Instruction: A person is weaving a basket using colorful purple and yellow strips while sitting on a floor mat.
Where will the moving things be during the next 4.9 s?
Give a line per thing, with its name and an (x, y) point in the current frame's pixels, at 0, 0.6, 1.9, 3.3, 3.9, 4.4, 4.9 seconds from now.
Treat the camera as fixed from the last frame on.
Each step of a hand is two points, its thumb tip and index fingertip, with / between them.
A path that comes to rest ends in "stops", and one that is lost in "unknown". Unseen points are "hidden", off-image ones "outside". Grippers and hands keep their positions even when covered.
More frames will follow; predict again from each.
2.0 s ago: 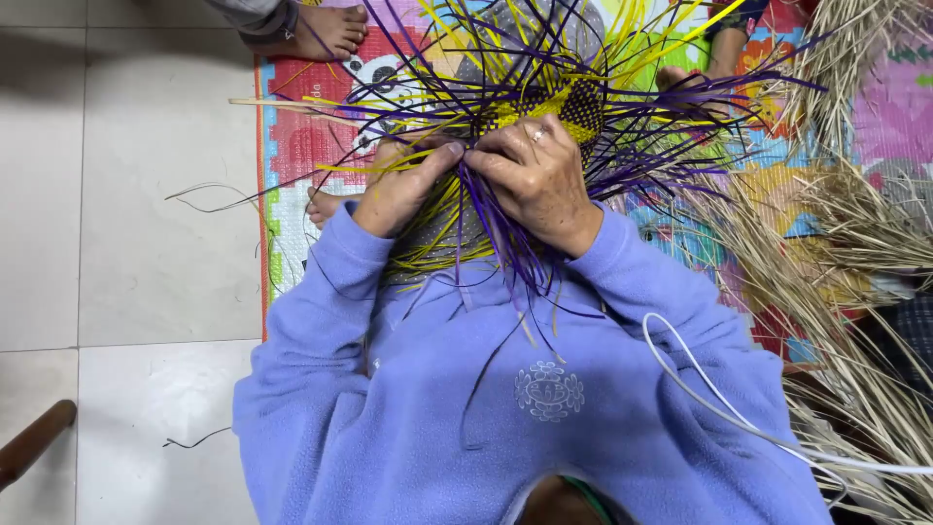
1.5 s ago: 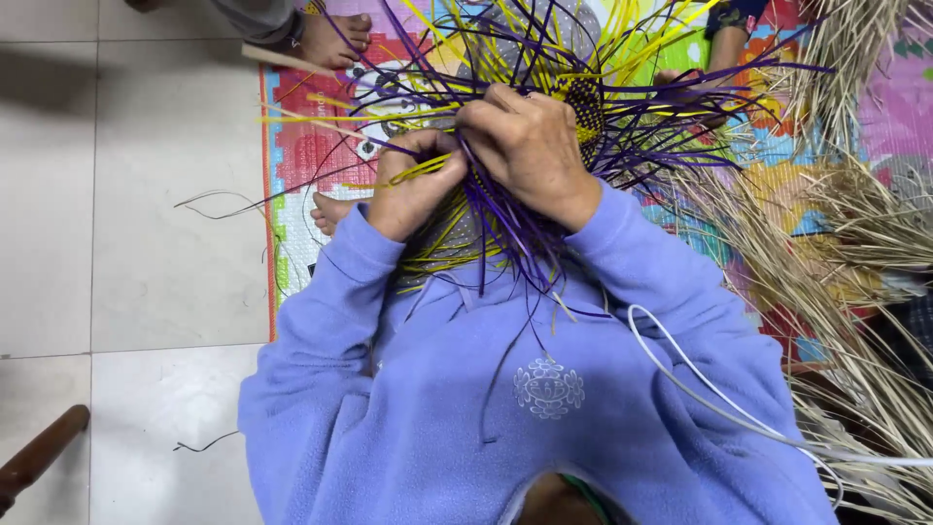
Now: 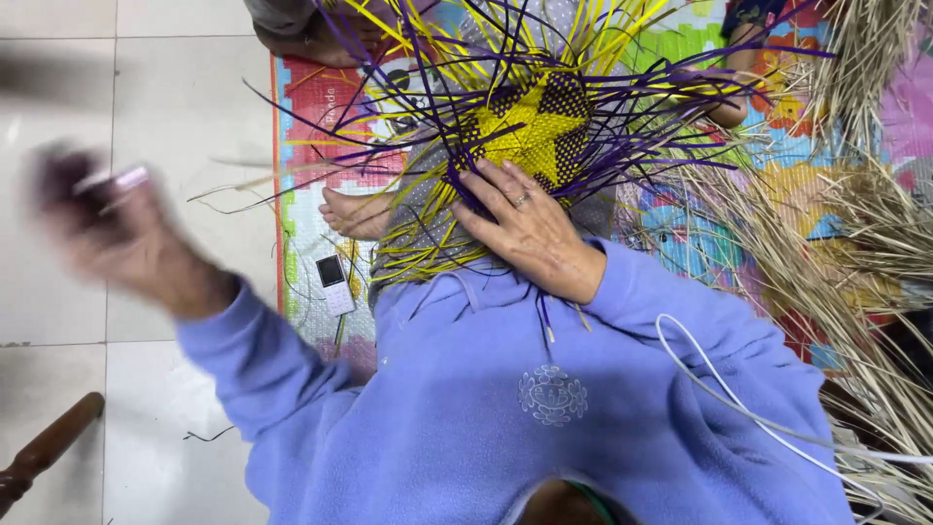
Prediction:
purple and yellow woven basket: (525, 131) (492, 128) (496, 137) (499, 151) (511, 155) (521, 166) (533, 154)
left hand: (131, 171)/(43, 152) (437, 198)/(417, 184) (453, 188)/(439, 188) (451, 195)/(442, 199) (461, 195)/(444, 202) (463, 205)/(451, 204) (474, 179)/(463, 182)
right hand: (479, 233)/(456, 202) (467, 225)/(449, 223) (472, 236)/(451, 229) (523, 147)/(514, 124) (475, 62)/(490, 8) outside (611, 340)/(606, 293)

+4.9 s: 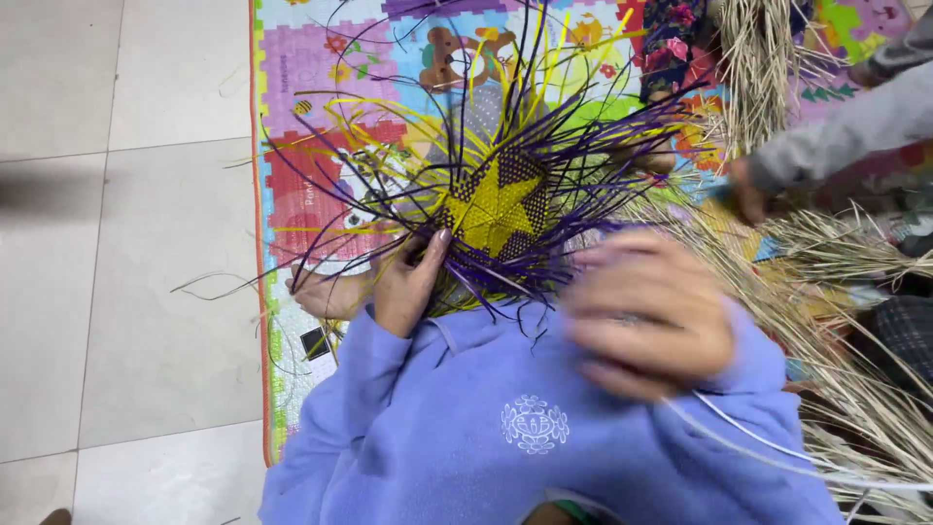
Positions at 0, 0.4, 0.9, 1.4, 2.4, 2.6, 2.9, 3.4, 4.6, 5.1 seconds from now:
purple and yellow woven basket: (496, 210) (499, 194) stops
left hand: (445, 237)/(434, 240) (450, 228)/(432, 220) (469, 227)/(451, 216) (451, 236)/(451, 240) (447, 243)/(446, 230) (446, 244)/(446, 235) (448, 238)/(451, 226) (441, 229)/(436, 225) (422, 239)/(423, 246) (440, 230)/(438, 231)
right hand: (587, 376)/(576, 334) (457, 247)/(454, 238) (460, 252)/(457, 248) (461, 231)/(455, 222) (460, 233)/(445, 217) (457, 233)/(442, 224) (461, 233)/(455, 228) (443, 272)/(447, 264) (458, 231)/(441, 223) (473, 243)/(463, 208)

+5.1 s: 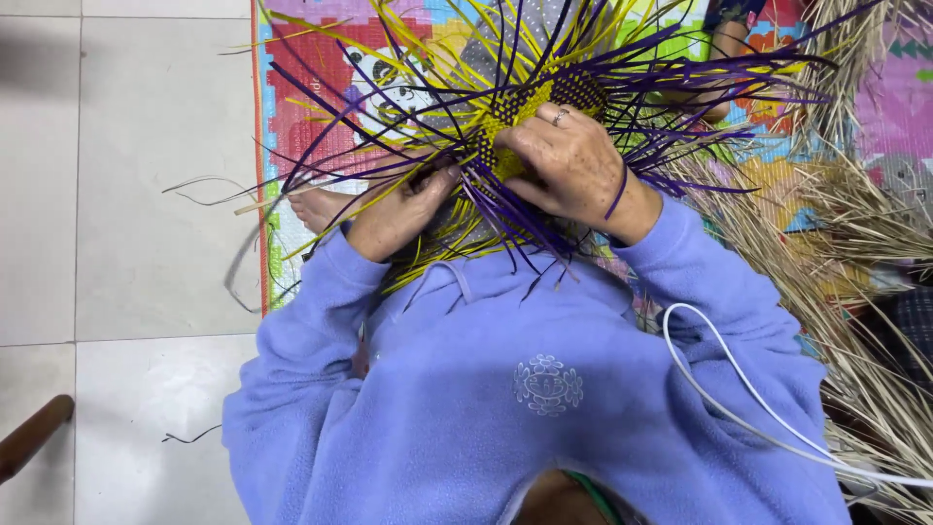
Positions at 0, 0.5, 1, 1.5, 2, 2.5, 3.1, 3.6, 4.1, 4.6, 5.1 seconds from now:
purple and yellow woven basket: (538, 128) (539, 128) (534, 124) (531, 123) (534, 123) (534, 121) (531, 123) (533, 121) (518, 131) (525, 120) (529, 120)
left hand: (467, 162)/(461, 165) (452, 179)/(458, 169) (443, 178)/(452, 165) (451, 172)/(450, 165) (452, 165)/(454, 161) (456, 165)/(453, 162) (459, 165)/(454, 158) (454, 167)/(449, 155) (453, 153)/(446, 159) (465, 159)/(431, 147) (457, 161)/(443, 152)
right hand: (502, 181)/(497, 138) (476, 164)/(466, 156) (472, 179)/(466, 173) (464, 158)/(469, 146) (477, 173)/(465, 163) (469, 147)/(467, 134) (459, 142)/(457, 132) (469, 158)/(468, 149) (526, 283)/(533, 281) (474, 172)/(475, 155) (470, 151)/(454, 135)

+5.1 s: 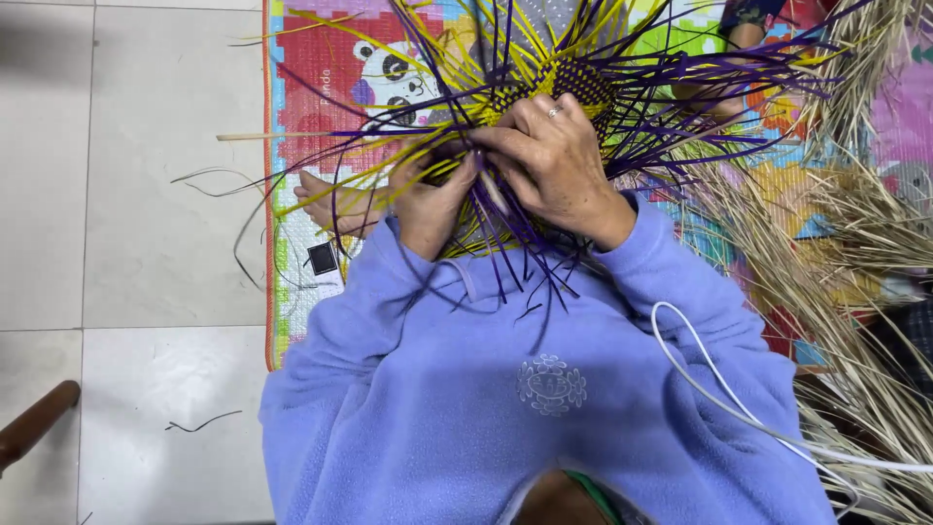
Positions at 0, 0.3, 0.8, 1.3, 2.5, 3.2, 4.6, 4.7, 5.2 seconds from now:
left hand: (474, 160)/(460, 150) (474, 171)/(478, 146) (476, 172)/(481, 143) (479, 150)/(468, 150) (452, 171)/(456, 157) (449, 169)/(454, 161) (463, 161)/(464, 141) (459, 157)/(461, 150) (466, 163)/(461, 160)
right hand: (488, 150)/(473, 133) (490, 159)/(476, 140) (497, 159)/(479, 149) (488, 179)/(482, 174) (478, 169)/(472, 143) (472, 151)/(465, 140) (481, 151)/(481, 135) (485, 157)/(480, 140) (475, 137)/(473, 124)

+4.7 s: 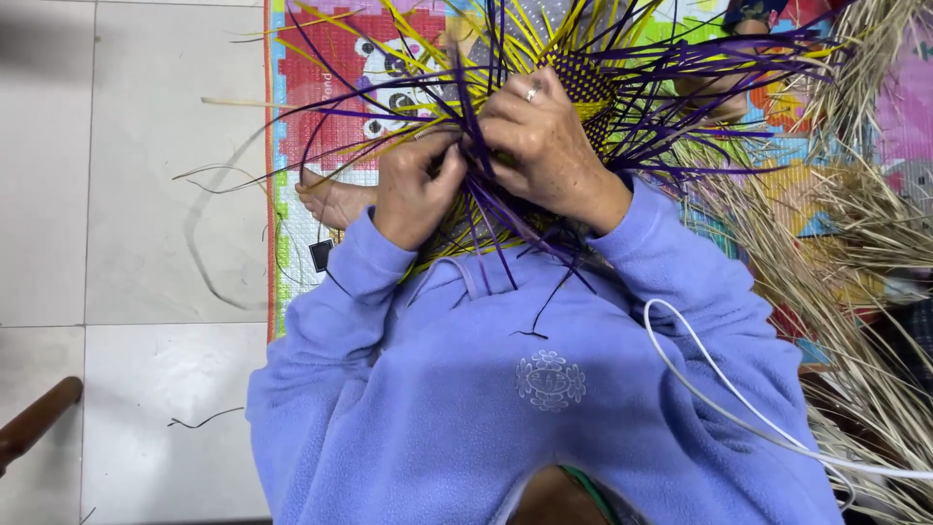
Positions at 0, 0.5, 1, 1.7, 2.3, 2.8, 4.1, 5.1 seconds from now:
purple and yellow woven basket: (548, 118) (546, 120) (544, 116) (548, 118) (546, 126) (548, 120) (541, 140) (549, 123)
left hand: (457, 155)/(460, 147) (465, 161)/(460, 158) (457, 147)/(460, 136) (468, 154)/(465, 139) (479, 155)/(467, 146) (476, 149)/(463, 150) (479, 149)/(479, 152) (468, 152)/(466, 145)
right hand: (483, 154)/(479, 137) (474, 134)/(472, 120) (489, 162)/(479, 147) (482, 136)/(482, 124) (514, 277)/(521, 270) (481, 141)/(473, 125) (429, 213)/(414, 209) (494, 146)/(479, 139)

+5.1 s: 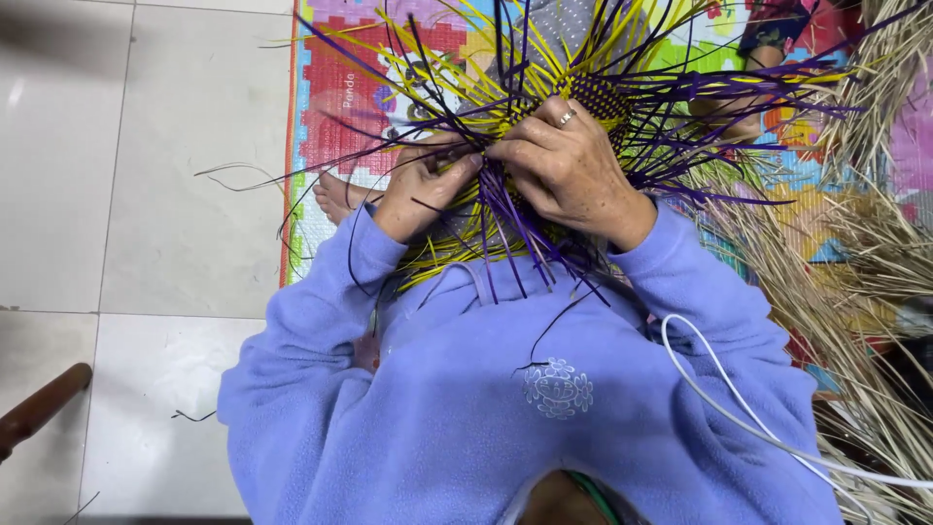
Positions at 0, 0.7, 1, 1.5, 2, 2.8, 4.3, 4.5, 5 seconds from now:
left hand: (481, 163)/(480, 156) (465, 171)/(471, 160) (461, 170)/(472, 162) (463, 162)/(471, 154) (470, 165)/(470, 158) (478, 167)/(480, 158) (482, 158)/(473, 144) (484, 171)/(479, 146) (485, 175)/(481, 157)
right hand: (509, 159)/(494, 151) (485, 153)/(493, 146) (488, 153)/(494, 146) (496, 152)/(499, 152) (479, 143)/(486, 130) (494, 146)/(492, 135) (507, 149)/(497, 138) (512, 153)/(495, 144) (507, 163)/(500, 154)

